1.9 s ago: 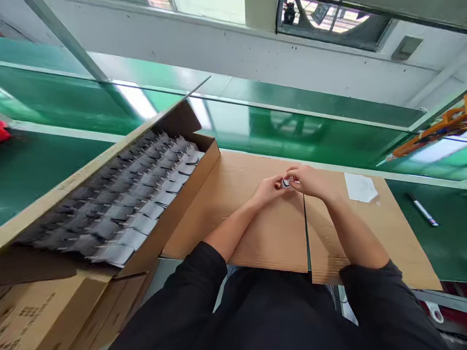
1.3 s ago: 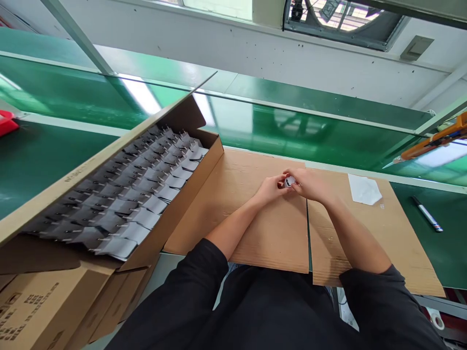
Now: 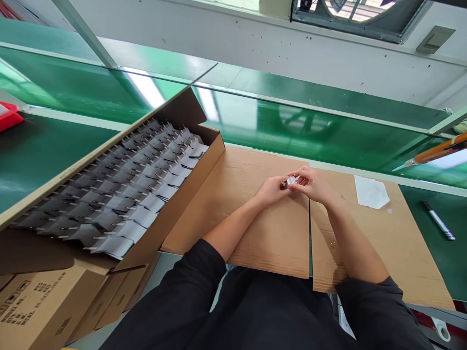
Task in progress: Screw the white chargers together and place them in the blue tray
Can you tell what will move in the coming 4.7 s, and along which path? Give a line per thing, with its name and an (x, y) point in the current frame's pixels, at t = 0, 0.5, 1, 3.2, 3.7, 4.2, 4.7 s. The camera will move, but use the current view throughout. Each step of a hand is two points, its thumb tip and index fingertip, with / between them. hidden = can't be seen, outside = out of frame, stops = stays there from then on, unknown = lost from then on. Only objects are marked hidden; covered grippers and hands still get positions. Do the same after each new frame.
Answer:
brown cardboard box of chargers: (120, 193) (120, 193) (120, 193) (120, 193) (120, 193) (120, 193) (131, 173)
white charger: (291, 181) (292, 181) (291, 180) (202, 129) (203, 134) (205, 138) hidden
left hand: (294, 190)/(292, 187) (294, 190)/(294, 186) (294, 189)/(294, 177) unknown
right hand: (291, 184)/(287, 178) (291, 184)/(288, 178) (290, 183)/(288, 178) (206, 123)/(205, 112) (209, 138)/(208, 132) (218, 118)/(216, 115) (207, 109)/(206, 107)

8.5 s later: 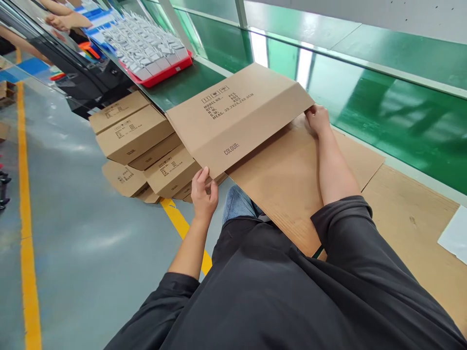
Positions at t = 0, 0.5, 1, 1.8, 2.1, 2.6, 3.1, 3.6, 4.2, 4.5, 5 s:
brown cardboard box of chargers: (237, 122) (232, 116) (230, 120) (238, 118) (240, 124) (246, 121) (247, 116) (235, 118) (248, 109) (245, 105) (236, 105)
left hand: (213, 182)/(206, 168) (210, 165)/(202, 160) (218, 170)/(207, 164) (259, 123)/(258, 109) (279, 107)/(277, 97) (300, 92)/(300, 89) (308, 107)/(301, 104) (302, 116)/(307, 99) (250, 143)/(239, 112) (247, 141)/(237, 110) (227, 145)/(215, 120)
right hand: (306, 109)/(302, 110) (312, 93)/(308, 101) (309, 99)/(306, 99) (310, 95)/(304, 105) (307, 97)/(301, 108) (303, 113)/(298, 113) (312, 116)/(304, 111) (298, 118)/(298, 112) (298, 114)/(302, 104) (297, 113)/(299, 102) (284, 99)/(295, 78)

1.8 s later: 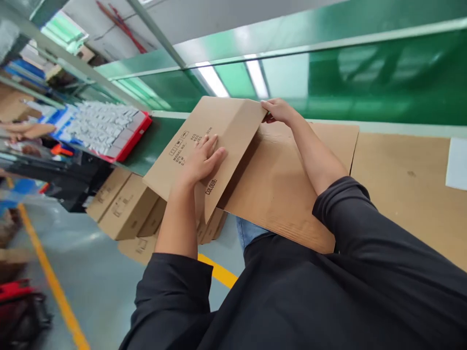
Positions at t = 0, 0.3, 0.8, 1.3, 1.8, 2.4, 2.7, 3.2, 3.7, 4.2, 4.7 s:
brown cardboard box of chargers: (204, 154) (209, 157) (214, 151) (212, 147) (203, 154) (213, 139) (208, 137) (198, 142) (190, 155) (188, 155) (186, 171)
left hand: (224, 150)/(219, 136) (236, 127)/(231, 117) (249, 103)/(249, 100) (263, 112)/(257, 112) (263, 121)/(260, 105) (227, 170)/(202, 148) (223, 170)/(199, 147) (206, 182)/(184, 166) (150, 201)/(153, 196) (150, 192)/(168, 190) (153, 215)/(166, 203)
right hand: (260, 101)/(260, 111) (258, 103)/(258, 115) (263, 119)/(259, 120) (272, 117)/(264, 116) (261, 125)/(259, 119) (261, 121)/(260, 110) (258, 121)/(256, 110) (238, 117)/(240, 93) (248, 148)/(245, 133) (258, 163)/(267, 142) (268, 144)/(276, 126)

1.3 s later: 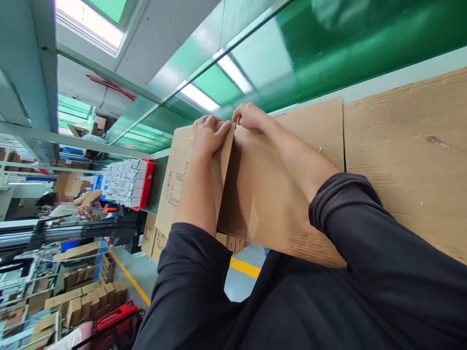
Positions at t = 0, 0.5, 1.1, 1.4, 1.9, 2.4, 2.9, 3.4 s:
brown cardboard box of chargers: (193, 180) (190, 188) (196, 169) (190, 169) (180, 179) (174, 197) (171, 198) (173, 216)
left hand: (228, 123)/(224, 125) (233, 133)/(224, 116) (216, 196)/(184, 185) (211, 198)/(179, 186) (198, 217)/(172, 209) (160, 248)/(164, 239) (156, 241)/(175, 229) (162, 263)/(176, 243)
right hand: (242, 123)/(234, 125) (235, 136)/(232, 130) (234, 131)/(230, 119) (230, 133)/(225, 121) (203, 141)/(199, 113) (223, 170)/(217, 155) (243, 178)/(247, 151) (247, 154)/(250, 131)

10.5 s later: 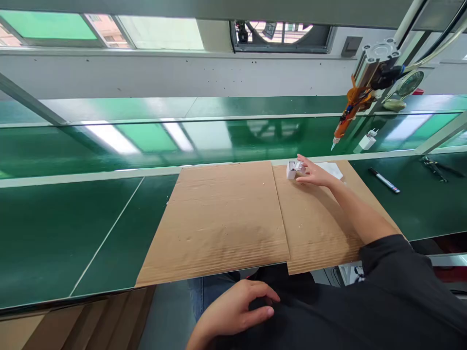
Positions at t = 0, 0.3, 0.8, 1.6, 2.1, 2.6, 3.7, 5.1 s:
white charger: (293, 170) (290, 175) (288, 176) (286, 179) (289, 180) (286, 178) (267, 167) (268, 167)
white charger: (367, 141) (367, 141) (367, 141) (367, 141) (367, 141) (367, 141) (284, 183) (285, 182)
left hand: (274, 311)/(282, 304) (264, 217)/(267, 210) (287, 187)/(286, 177) (285, 185)/(283, 180) (286, 187)/(282, 184) (283, 185)/(279, 178) (271, 172)/(264, 164) (292, 193)/(288, 172)
right hand: (297, 181)/(297, 155) (287, 179)/(289, 166) (288, 180)/(285, 174) (288, 182)/(285, 179) (289, 183)/(285, 178) (300, 161)/(303, 155) (298, 194)/(290, 178) (291, 187)/(289, 179)

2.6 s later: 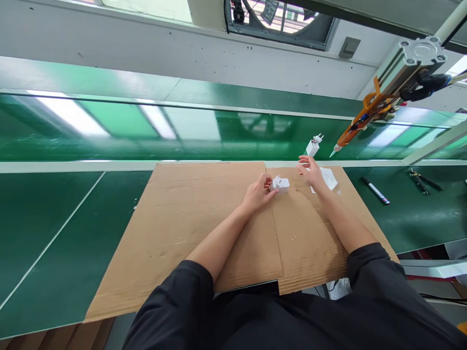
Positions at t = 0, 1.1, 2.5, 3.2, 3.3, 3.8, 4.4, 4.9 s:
white charger: (281, 184) (260, 170) stops
white charger: (313, 147) (286, 193) (287, 192) (286, 191) (286, 191) (269, 177) (265, 178) (273, 184)
left hand: (277, 190)/(272, 182) (265, 176)/(256, 167) (286, 200)/(283, 177) (283, 200)/(283, 186) (282, 200)/(283, 185) (266, 186)/(262, 174) (267, 187)/(258, 164) (273, 196)/(267, 165)
right hand: (296, 164)/(298, 157) (294, 203)/(285, 184) (286, 195)/(284, 185) (282, 199)/(280, 187) (282, 200)/(280, 184) (285, 193)/(284, 175) (283, 197)/(279, 179) (279, 202)/(284, 172)

